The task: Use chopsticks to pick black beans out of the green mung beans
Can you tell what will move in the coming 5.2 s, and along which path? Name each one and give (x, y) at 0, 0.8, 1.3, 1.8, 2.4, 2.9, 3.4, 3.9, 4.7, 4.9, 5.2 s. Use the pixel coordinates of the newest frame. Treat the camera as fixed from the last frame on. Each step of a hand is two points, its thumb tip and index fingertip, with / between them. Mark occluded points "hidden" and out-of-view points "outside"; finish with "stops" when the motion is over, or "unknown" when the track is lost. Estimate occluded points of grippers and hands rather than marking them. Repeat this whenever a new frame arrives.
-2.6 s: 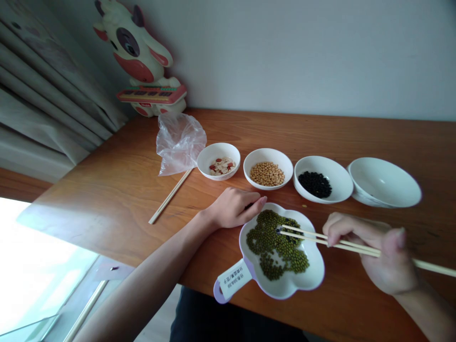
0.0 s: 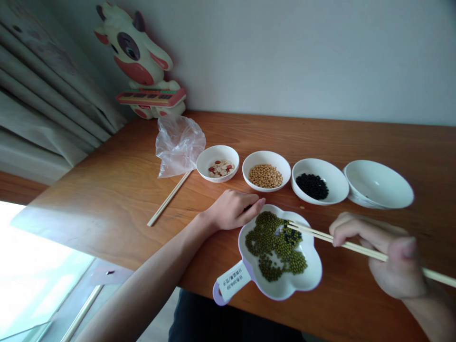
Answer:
pair of wooden chopsticks: (378, 256) (369, 253) (376, 253) (371, 252) (374, 253) (371, 252) (372, 253) (375, 253) (383, 257) (382, 260) (396, 277)
right hand: (437, 257)/(343, 252) (384, 242)/(330, 247) (421, 246)/(337, 247) (382, 236)/(329, 248) (389, 239)/(331, 248) (387, 238)/(330, 248) (390, 236)/(332, 248) (397, 238)/(335, 249) (408, 245)/(339, 253) (413, 254)/(341, 257) (370, 257)/(342, 266)

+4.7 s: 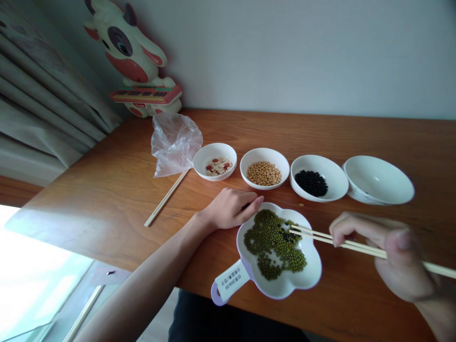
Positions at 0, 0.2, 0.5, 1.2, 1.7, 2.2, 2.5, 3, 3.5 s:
pair of wooden chopsticks: (383, 254) (382, 257) (397, 275) (377, 251) (379, 244) (374, 244) (376, 241) (360, 245) (364, 246)
flower-shaped handled dish of mung beans: (279, 250) (279, 250) (279, 250) (274, 258) (275, 256) (282, 243) (281, 241) (282, 245) (283, 245)
left hand: (262, 203)/(248, 213) (261, 203)/(248, 213) (262, 203)/(248, 213) (247, 213)/(236, 220) (248, 211)/(239, 219) (251, 208)/(240, 218) (250, 210)/(235, 218) (255, 214)/(241, 222) (255, 214)/(242, 221)
right hand: (409, 242)/(339, 250) (415, 251)/(341, 254) (370, 254)/(342, 264) (402, 235)/(339, 250) (398, 220)/(338, 240) (363, 221)/(332, 232) (383, 218)/(336, 237) (375, 230)/(323, 244) (391, 230)/(329, 243)

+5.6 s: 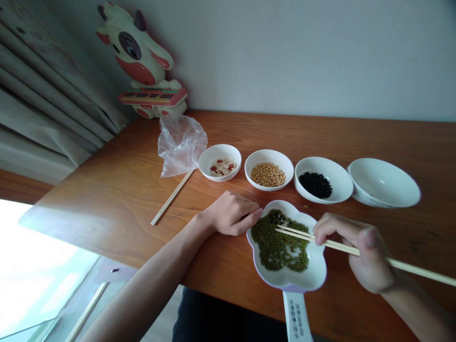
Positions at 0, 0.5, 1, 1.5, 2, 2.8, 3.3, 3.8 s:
pair of wooden chopsticks: (362, 253) (383, 242) (367, 257) (352, 257) (379, 248) (354, 256) (362, 254) (372, 250)
right hand: (373, 238)/(323, 250) outside/(354, 236) (394, 244)/(326, 251) (347, 240)/(313, 249) (442, 232)/(349, 238) (351, 237)/(312, 247) (381, 237)/(323, 248) (421, 238)/(336, 239)

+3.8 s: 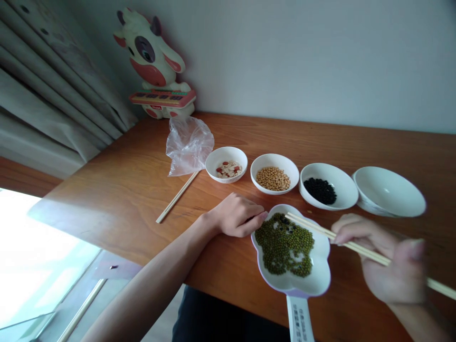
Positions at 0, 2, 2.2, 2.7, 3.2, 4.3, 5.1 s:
pair of wooden chopsticks: (376, 257) hidden (365, 260) (366, 257) (375, 265) (344, 276) (346, 280)

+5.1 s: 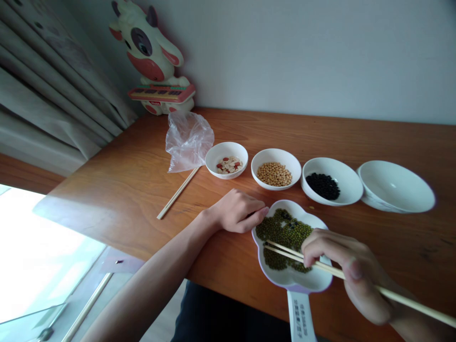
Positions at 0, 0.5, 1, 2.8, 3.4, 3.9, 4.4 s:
pair of wooden chopsticks: (351, 277) (373, 267) (390, 254) (386, 255) (384, 254) (419, 223) (395, 252)
right hand: (351, 268)/(313, 274) (413, 256)/(337, 261) (449, 244)/(354, 247) (400, 242)/(341, 249) (395, 238)/(339, 248) outside/(387, 209) (420, 238)/(350, 246)

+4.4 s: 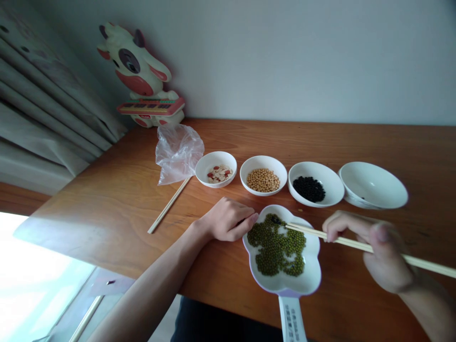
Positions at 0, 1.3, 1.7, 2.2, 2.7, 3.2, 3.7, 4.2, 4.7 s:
pair of wooden chopsticks: (373, 249) hidden (355, 252) (361, 250) (372, 248) (356, 252) (356, 252) (351, 252) (358, 254)

